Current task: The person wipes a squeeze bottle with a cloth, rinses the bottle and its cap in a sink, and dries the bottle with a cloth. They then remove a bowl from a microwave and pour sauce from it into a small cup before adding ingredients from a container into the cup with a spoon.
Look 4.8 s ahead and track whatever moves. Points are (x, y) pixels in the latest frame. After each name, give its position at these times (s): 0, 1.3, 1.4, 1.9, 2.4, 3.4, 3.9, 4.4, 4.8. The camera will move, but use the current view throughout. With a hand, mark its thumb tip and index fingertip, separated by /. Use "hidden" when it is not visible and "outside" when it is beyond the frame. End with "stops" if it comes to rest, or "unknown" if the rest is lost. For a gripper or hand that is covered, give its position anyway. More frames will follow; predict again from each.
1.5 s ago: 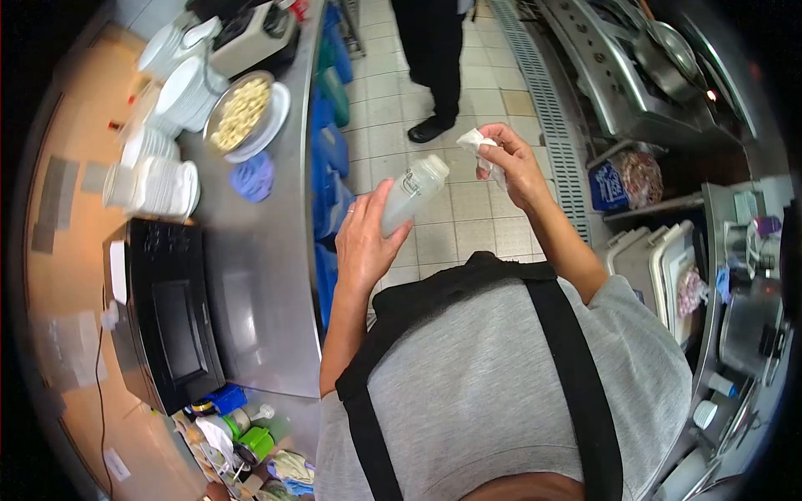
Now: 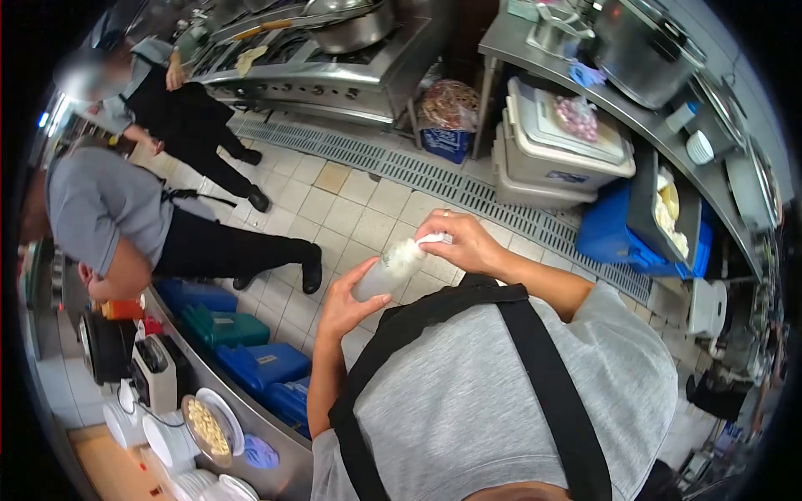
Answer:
translucent plastic squeeze bottle: (387, 272) (373, 312) (373, 316) (397, 282) (443, 224) (476, 204) stops
crumpled white paper towel: (414, 248) (371, 312) (365, 318) (393, 283) (444, 224) (487, 199) (486, 200) (482, 190) (481, 199)
left hand: (390, 298)/(379, 260) (367, 328)/(359, 296) (364, 336)/(357, 299) (382, 298)/(375, 271) (423, 247)/(423, 212) (474, 232)/(464, 197) (479, 234)/(461, 195) (473, 230)/(457, 190) (456, 226)/(452, 195)
right hand: (424, 247)/(418, 236) (392, 305)/(385, 314) (391, 324)/(383, 317) (420, 281)/(406, 288) (470, 231)/(459, 228) (505, 192)/(490, 197) (506, 187)/(489, 193) (501, 182)/(488, 187) (495, 188)/(487, 198)

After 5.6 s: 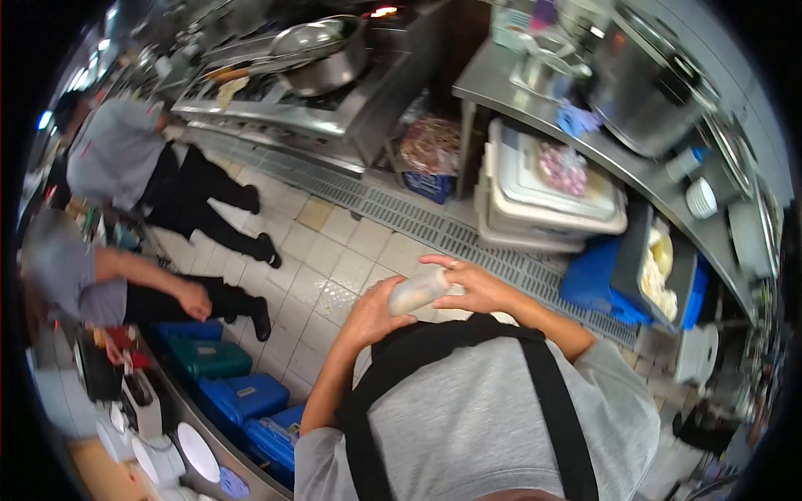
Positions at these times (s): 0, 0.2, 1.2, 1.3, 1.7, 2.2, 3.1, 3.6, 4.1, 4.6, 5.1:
translucent plastic squeeze bottle: (420, 291) (400, 261) (252, 212) (245, 209) (244, 180) (233, 206) (169, 177) (146, 218) (122, 200) (117, 193) (114, 177)
crumpled white paper towel: (422, 291) (398, 264) (244, 205) (239, 202) (240, 173) (228, 198) (164, 175) (142, 219) (120, 198) (116, 192) (113, 175)
left hand: (413, 322)/(400, 280) (396, 294)/(388, 251) (232, 207)/(248, 203) (228, 207)/(245, 200) (226, 179)/(248, 171) (217, 205)/(233, 196) (157, 180)/(167, 173) (137, 226)/(142, 217) (116, 203)/(121, 198) (113, 197)/(116, 191) (110, 178)/(114, 174)
right hand: (437, 309)/(428, 291) (420, 272)/(411, 255) (290, 169)/(276, 165) (288, 155)/(278, 154) (284, 133)/(280, 135) (263, 145)/(261, 146) (208, 116)/(208, 115) (149, 161)/(148, 164) (137, 166)/(137, 167) (127, 157)/(128, 158) (128, 141)/(128, 141)

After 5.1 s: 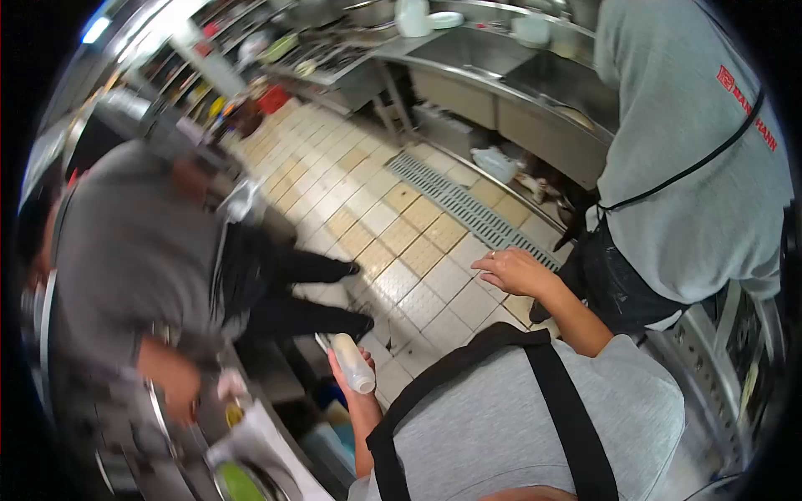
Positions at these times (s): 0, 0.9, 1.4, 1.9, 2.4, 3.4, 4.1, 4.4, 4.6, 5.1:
translucent plastic squeeze bottle: (352, 363) (358, 150) (408, 82) (446, 64) (463, 54) (458, 60) (459, 47) (452, 44) (450, 41) (449, 34)
crumpled white paper towel: (343, 346) (360, 141) (413, 76) (451, 58) (467, 50) (457, 53) hidden hidden hidden (437, 29)
long wooden chopstick: hidden hidden hidden hidden hidden hidden (520, 21) (478, 19) (463, 29) (466, 35)
left hand: (323, 351)/(352, 348) (350, 138)/(364, 145) (402, 69)/(416, 78) (440, 51)/(453, 62) (457, 43)/(468, 50) (448, 49)/(462, 55) (442, 39)/(451, 46) (436, 36)/(446, 42) (435, 33)/(443, 39) (436, 27)/(441, 32)
right hand: (485, 278)/(478, 268) (458, 106)/(460, 103) (565, 79)/(569, 77) (631, 54)/(633, 51) (662, 86)/(664, 90) (671, 97)/(673, 107) (533, 15)/(533, 13) (484, 19)/(483, 16) (472, 31)/(468, 28) (483, 38)/(475, 31)

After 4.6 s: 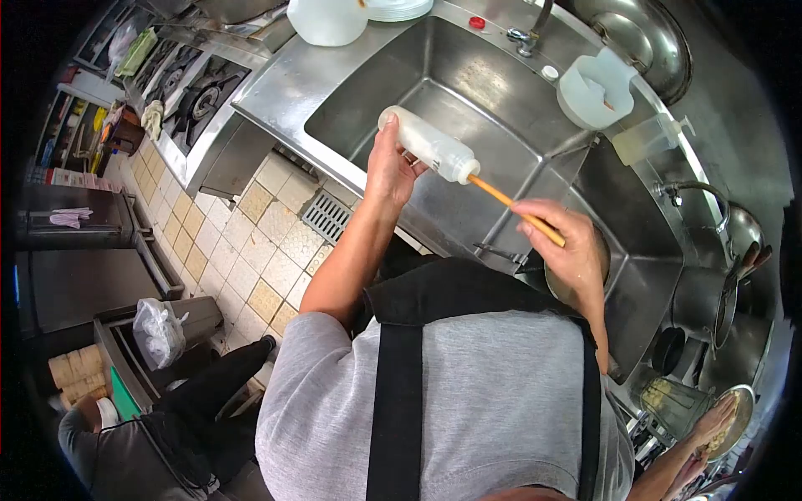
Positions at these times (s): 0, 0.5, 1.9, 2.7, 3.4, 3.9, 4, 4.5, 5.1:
translucent plastic squeeze bottle: (429, 144) (432, 134) (438, 140) (440, 143) (443, 139) (442, 139) (441, 140) (447, 141) (438, 134)
crumpled white paper towel: hidden (396, 108) (405, 104) (408, 109) (415, 101) (413, 102) (410, 103) (417, 112) (420, 111)
long wooden chopstick: (496, 194) (489, 170) (468, 173) (471, 179) (474, 173) (472, 175) (469, 176) (481, 176) (486, 184)
left hand: (388, 118)/(407, 122) (396, 106)/(405, 106) (427, 102)/(412, 85) (428, 110)/(413, 87) (425, 106)/(423, 92) (423, 101)/(426, 88) (426, 101)/(427, 87) (436, 105)/(421, 94) (415, 98)/(425, 83)
right hand: (526, 227)/(519, 209) (537, 220)/(526, 189) (498, 209)/(486, 212) (497, 218)/(486, 215) (502, 208)/(485, 212) (497, 213)/(485, 211) (488, 216)/(485, 204) (503, 208)/(506, 192) (511, 219)/(496, 214)

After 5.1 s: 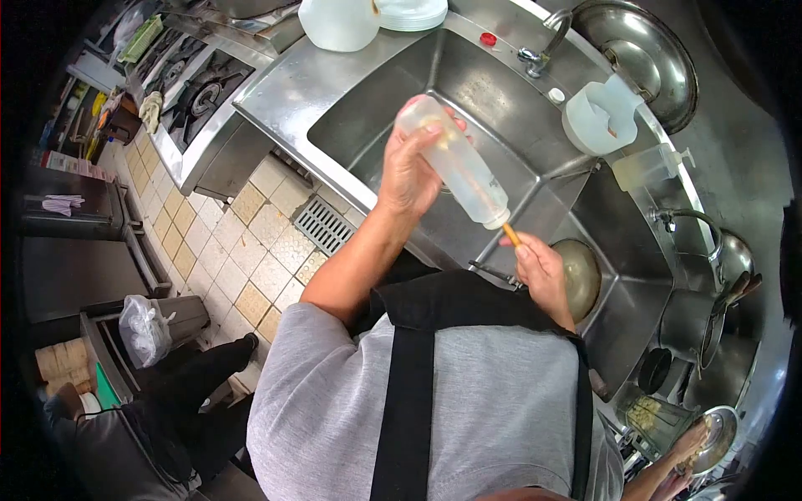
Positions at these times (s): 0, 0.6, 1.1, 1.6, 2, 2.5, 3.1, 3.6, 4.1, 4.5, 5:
translucent plastic squeeze bottle: (455, 162) (449, 159) (452, 157) (447, 150) (467, 164) (469, 162) (470, 168) (456, 154) (454, 154) (433, 147) (452, 156)
crumpled white paper towel: (434, 133) (428, 138) (431, 136) (432, 141) (439, 124) (445, 121) (447, 124) (441, 144) hidden hidden hidden
left hand: (436, 123)/(444, 106) (429, 128)/(426, 98) (432, 124)/(429, 98) (434, 114)/(419, 93) (460, 126)/(450, 97) (455, 135)/(441, 99) (467, 141)/(445, 101) (428, 117)/(437, 107) (417, 113)/(442, 116) (393, 112)/(417, 112) (416, 115)/(440, 117)
right hand: (517, 249)/(502, 242) (509, 245)/(501, 242) (512, 239)/(503, 237) (510, 246)/(504, 243) (508, 242)/(494, 249) (509, 233)/(506, 224) (518, 237)/(498, 244) (521, 237)/(523, 218) (535, 248)/(534, 224) (554, 264)/(551, 239) (533, 249)/(528, 223)

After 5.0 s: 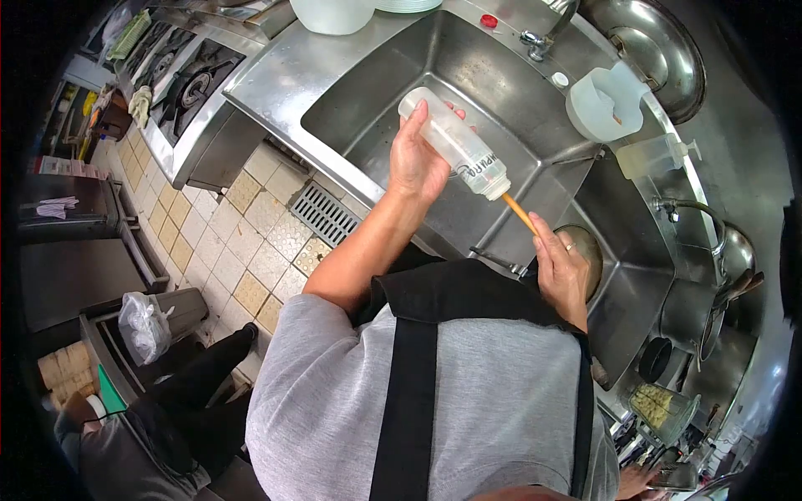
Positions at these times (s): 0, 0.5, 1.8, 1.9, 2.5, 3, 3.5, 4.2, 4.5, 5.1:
translucent plastic squeeze bottle: (455, 143) (458, 143) (477, 157) (476, 155) (477, 160) (480, 160) (462, 153) (468, 158) (465, 158) (442, 130)
crumpled white paper towel: hidden hidden (444, 113) (446, 110) (446, 114) (453, 115) (448, 137) (435, 110) (432, 114) (457, 149)
long wooden chopstick: (504, 194) (503, 193) (489, 187) (491, 187) (492, 191) (496, 189) (498, 209) (485, 191) (486, 191) (511, 202)
left hand: (417, 100)/(441, 101) (428, 102)/(438, 97) (469, 125)/(450, 89) (459, 121)/(446, 83) (460, 128)/(456, 88) (462, 129)/(456, 85) (427, 126)/(431, 78) (436, 129)/(448, 86) (439, 128)/(447, 86) (400, 103)/(406, 67)
right hand: (539, 240)/(535, 214) (534, 238)/(531, 212) (505, 234)/(497, 246) (510, 235)/(502, 248) (510, 233)/(504, 242) (524, 229)/(512, 245) (525, 246)/(514, 265) (512, 235)/(508, 244) (508, 236)/(515, 233) (538, 254)/(536, 263)

